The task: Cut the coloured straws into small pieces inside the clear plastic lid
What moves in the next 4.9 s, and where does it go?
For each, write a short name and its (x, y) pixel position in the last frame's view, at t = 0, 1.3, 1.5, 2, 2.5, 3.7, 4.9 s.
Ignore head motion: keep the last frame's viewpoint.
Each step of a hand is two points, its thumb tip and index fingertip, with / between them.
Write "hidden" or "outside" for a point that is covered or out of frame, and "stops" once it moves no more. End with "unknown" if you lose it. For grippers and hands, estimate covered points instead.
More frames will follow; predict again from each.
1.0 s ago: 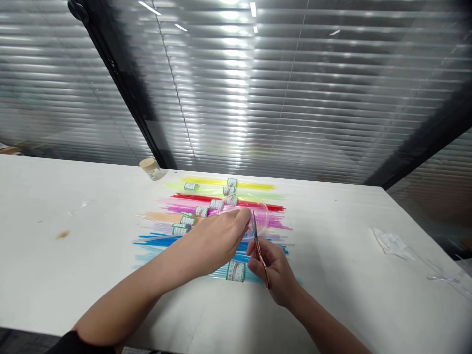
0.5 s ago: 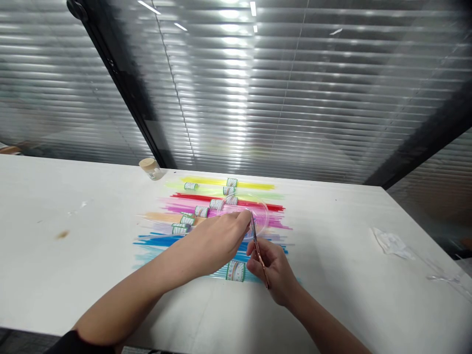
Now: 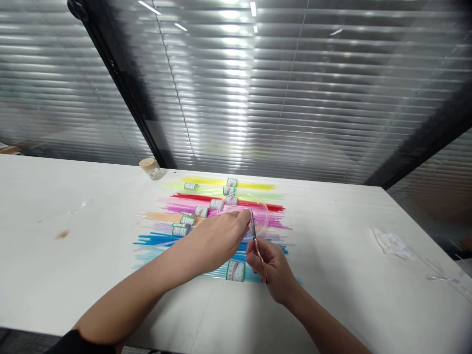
left hand: (246, 227)/(241, 233) (237, 225)/(236, 232) (235, 226)/(236, 232) (239, 223)/(237, 231) (241, 226)/(239, 231) (240, 226)/(238, 231) (238, 224)/(237, 233)
right hand: (243, 254)/(252, 261) (248, 244)/(256, 260) (250, 245)/(254, 262) (262, 240)/(253, 257) (246, 252)/(255, 263) (245, 246)/(256, 260) (259, 244)/(253, 260)

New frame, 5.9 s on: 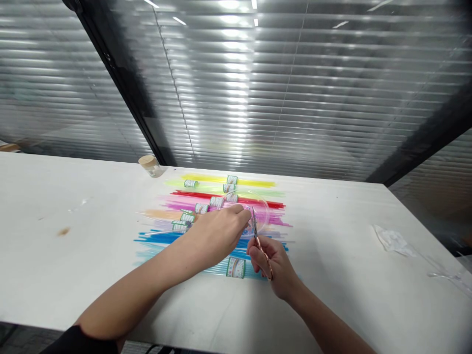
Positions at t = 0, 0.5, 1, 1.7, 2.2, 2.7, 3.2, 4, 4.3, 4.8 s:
left hand: (244, 223)/(239, 231) (234, 223)/(236, 231) (233, 223)/(237, 232) (235, 223)/(239, 229) (238, 226)/(239, 233) (239, 220)/(237, 230) (239, 220)/(240, 228) (244, 226)/(243, 231) (243, 224)/(240, 229) (238, 220)/(235, 230)

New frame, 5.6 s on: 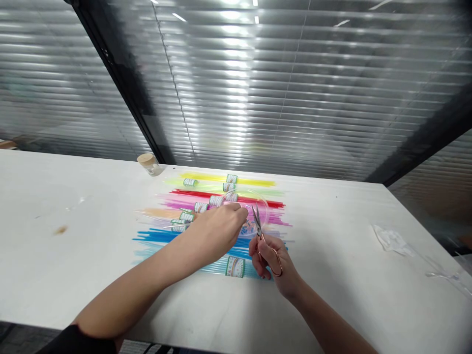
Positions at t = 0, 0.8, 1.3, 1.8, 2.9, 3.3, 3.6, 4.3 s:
pale lavender straw: hidden hidden hidden (210, 232) (244, 202) (242, 207) (246, 215) (247, 213)
left hand: (237, 221)/(237, 230) (190, 202)/(188, 208) (203, 224)/(204, 231) (200, 231)/(205, 238) (245, 202)/(237, 208) (236, 208)/(236, 216) (237, 217)/(240, 223) (240, 214)/(237, 222)
right hand: (257, 238)/(253, 258) (252, 237)/(255, 254) (250, 238)/(256, 254) (251, 237)/(256, 254) (250, 237)/(254, 253) (247, 242)/(252, 257) (242, 246)/(253, 258) (243, 240)/(256, 257)

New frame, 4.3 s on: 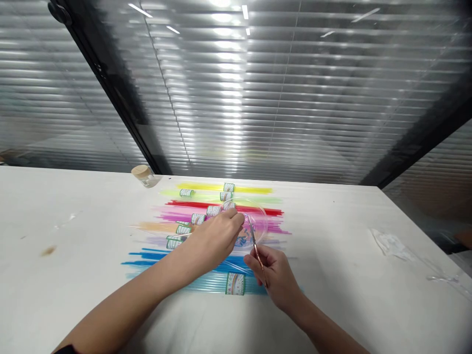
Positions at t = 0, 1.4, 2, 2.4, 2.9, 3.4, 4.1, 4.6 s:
right hand: (243, 255)/(257, 271) (255, 248)/(254, 271) (255, 253)/(256, 271) (247, 258)/(255, 275) (246, 255)/(257, 273) (245, 253)/(258, 271) (252, 252)/(257, 273) (251, 255)/(256, 274)

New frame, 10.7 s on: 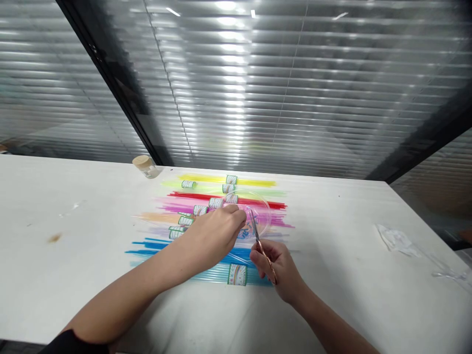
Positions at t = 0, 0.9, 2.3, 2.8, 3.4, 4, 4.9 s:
left hand: (236, 222)/(236, 233) (241, 224)/(240, 233) (242, 220)/(239, 228) (249, 223)/(241, 232) (240, 226)/(241, 233) (236, 224)/(238, 231) (235, 224)/(240, 233)

